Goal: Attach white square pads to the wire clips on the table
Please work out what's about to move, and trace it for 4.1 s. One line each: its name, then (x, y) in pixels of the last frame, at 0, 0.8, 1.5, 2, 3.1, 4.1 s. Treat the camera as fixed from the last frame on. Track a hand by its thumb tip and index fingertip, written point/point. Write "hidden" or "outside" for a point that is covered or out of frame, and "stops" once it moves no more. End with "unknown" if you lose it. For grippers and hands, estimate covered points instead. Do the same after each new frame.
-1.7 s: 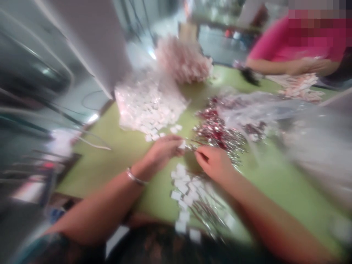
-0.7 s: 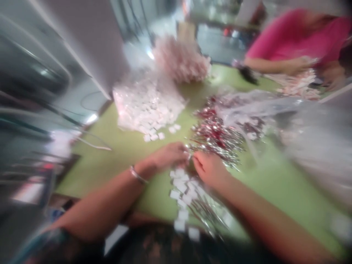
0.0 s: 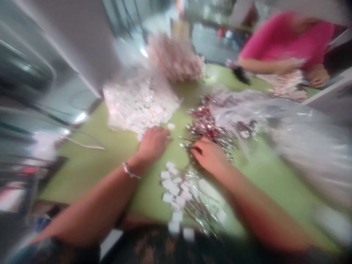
white square pad: (164, 137) (177, 139) (177, 139) (182, 148) hidden hidden
white square pad: (171, 126) (171, 126) (171, 126) (171, 126) (174, 138) (176, 140)
left hand: (171, 138)/(167, 138) (179, 142)/(178, 135) (180, 142)/(179, 135) (184, 150)/(186, 146) (172, 139)/(175, 141) (179, 144)/(180, 138)
right hand: (196, 147)/(196, 150) (194, 146)/(191, 149) (195, 147)/(191, 149) (191, 153)/(192, 160) (202, 145)/(200, 146) (196, 147)/(194, 149)

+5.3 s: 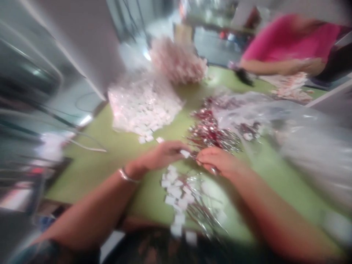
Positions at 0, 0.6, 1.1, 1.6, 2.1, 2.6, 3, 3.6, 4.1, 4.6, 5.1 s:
white square pad: (185, 153) (187, 155) (185, 168) (185, 168) (185, 168) (185, 168) (185, 168) hidden hidden hidden hidden
white square pad: (159, 140) (159, 140) (164, 142) (178, 146) (180, 147) (182, 149) (185, 155) hidden hidden hidden hidden
metal wire clip: hidden hidden hidden (193, 145) (190, 152) (191, 154) (191, 160) hidden hidden hidden hidden
metal wire clip: hidden hidden hidden hidden hidden hidden hidden hidden hidden (203, 150) (194, 150)
left hand: (185, 157)/(192, 153) (189, 158)/(195, 153) (164, 144)/(166, 143) (179, 147)/(180, 142) (182, 149)/(183, 143) (182, 150)/(185, 145) (185, 157)/(188, 153) (193, 166)/(194, 165) (198, 189)/(198, 187) (154, 140)/(154, 140) (178, 147)/(180, 138)
right hand: (198, 159)/(200, 165) (196, 155)/(197, 163) (206, 150)/(204, 155) (197, 147)/(196, 149) (193, 155)/(194, 161) (193, 156)/(194, 164) (194, 164)/(195, 170) (206, 152)/(211, 163) (205, 147)/(205, 148) (206, 151)/(205, 155) (201, 154)/(197, 156)

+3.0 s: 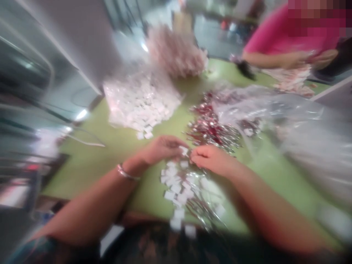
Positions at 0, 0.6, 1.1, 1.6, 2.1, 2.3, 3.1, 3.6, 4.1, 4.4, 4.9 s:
white square pad: hidden hidden hidden hidden (176, 141) (179, 140) (184, 147) (185, 154) hidden hidden hidden
metal wire clip: hidden hidden hidden (203, 146) (194, 146) (195, 145) (193, 146) (189, 154) hidden hidden hidden
white square pad: hidden hidden hidden hidden hidden hidden hidden hidden hidden (156, 129) (168, 142)
left hand: (184, 153)/(187, 148) (192, 162)/(194, 161) (198, 185)/(198, 183) (152, 136)/(152, 136) (177, 142)/(179, 134) (181, 144)/(182, 131) (184, 149)/(184, 145) (187, 153)/(187, 154) (143, 133)/(136, 135) (152, 135)/(154, 131) (168, 138)/(167, 135)
right hand: (194, 160)/(194, 166) (205, 148)/(210, 158) (205, 143)/(204, 144) (206, 146)/(205, 150) (201, 150)/(197, 151) (202, 147)/(198, 150) (200, 149)/(200, 155) (192, 155)/(196, 163) (194, 147)/(194, 152) (202, 137)/(201, 140) (207, 134)/(204, 135)

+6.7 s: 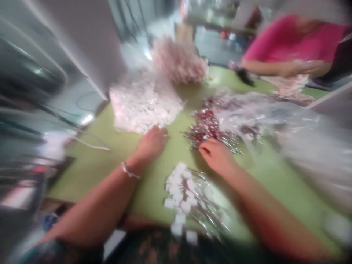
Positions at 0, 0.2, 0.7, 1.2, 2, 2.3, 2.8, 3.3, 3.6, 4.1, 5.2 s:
white square pad: (166, 134) (164, 137) (173, 144) (180, 147) (185, 153) (184, 157) (186, 152) (184, 161) (191, 166) stops
metal wire clip: hidden hidden (192, 149) (190, 153) (192, 156) (189, 159) (191, 154) (190, 163) (201, 172) hidden hidden
white square pad: hidden hidden hidden hidden hidden hidden hidden hidden hidden (161, 129) (187, 151)
left hand: (167, 136)/(166, 135) (166, 138)/(167, 137) (175, 144)/(173, 143) (181, 145)/(183, 142) (185, 155)/(185, 151) (186, 159)/(185, 156) (188, 151)/(184, 151) (185, 162)/(185, 161) (185, 155)/(189, 157) (161, 132)/(162, 129) (188, 153)/(186, 151)
right hand: (200, 149)/(199, 154) (202, 146)/(202, 149) (198, 153)/(195, 155) (195, 154)/(194, 159) (194, 160)/(196, 167) (191, 161)/(195, 170) (191, 156)/(191, 163) (193, 161)/(200, 169) (203, 148)/(203, 149) (202, 149)/(202, 153) (198, 152)/(196, 154)

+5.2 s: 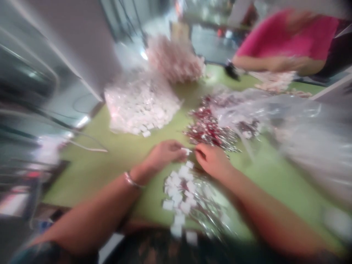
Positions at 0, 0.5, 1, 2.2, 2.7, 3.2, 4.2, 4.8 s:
metal wire clip: (194, 150) (196, 154) hidden (196, 160) hidden hidden hidden hidden
white square pad: hidden hidden hidden (179, 147) (182, 148) (185, 150) (183, 163) (183, 163)
metal wire clip: hidden hidden hidden (200, 145) (191, 151) (191, 156) (190, 166) hidden
white square pad: hidden hidden hidden hidden hidden hidden (156, 128) (180, 145)
left hand: (187, 152)/(185, 150) (189, 159)/(189, 156) (200, 178)/(200, 176) (179, 145)/(181, 142) (183, 146)/(184, 146) (183, 150)/(185, 148) (156, 132)/(157, 127) (181, 146)/(182, 141)
right hand: (197, 152)/(195, 153) (198, 151)/(196, 154) (205, 143)/(206, 147) (206, 145)/(203, 148) (197, 153)/(195, 157) (196, 159)/(195, 166) (190, 164)/(195, 171) (198, 149)/(198, 151)

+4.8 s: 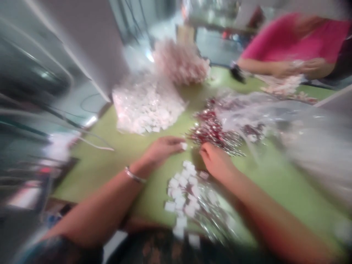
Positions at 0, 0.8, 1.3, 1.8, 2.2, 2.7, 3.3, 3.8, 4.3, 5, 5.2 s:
white square pad: (184, 146) (185, 149) (188, 153) (188, 159) (188, 163) (187, 163) (187, 163) (187, 163) hidden hidden hidden
metal wire clip: (198, 147) (192, 153) (196, 154) (194, 160) (195, 167) hidden hidden hidden hidden hidden hidden
white square pad: hidden hidden hidden hidden hidden (165, 135) (176, 142) (185, 146) (185, 148) (184, 158) (187, 165)
metal wire clip: hidden hidden hidden hidden hidden hidden hidden (193, 148) (194, 152) (190, 162) (192, 170)
left hand: (185, 147)/(185, 142) (186, 149)/(189, 145) (188, 152)/(188, 150) (190, 157)/(191, 156) (186, 161)/(187, 159) (164, 136)/(165, 134) (175, 143)/(176, 141) (186, 146)/(184, 145) (185, 147)/(185, 146) (177, 139)/(181, 135) (162, 131)/(165, 128)
right hand: (202, 151)/(201, 153) (199, 155)/(199, 163) (200, 154)/(202, 160) (194, 161)/(196, 164) (196, 174)/(201, 181) (208, 143)/(208, 147) (208, 143)/(206, 145) (199, 153)/(197, 155) (198, 159)/(198, 168) (192, 166)/(195, 174) (195, 166)/(200, 176)

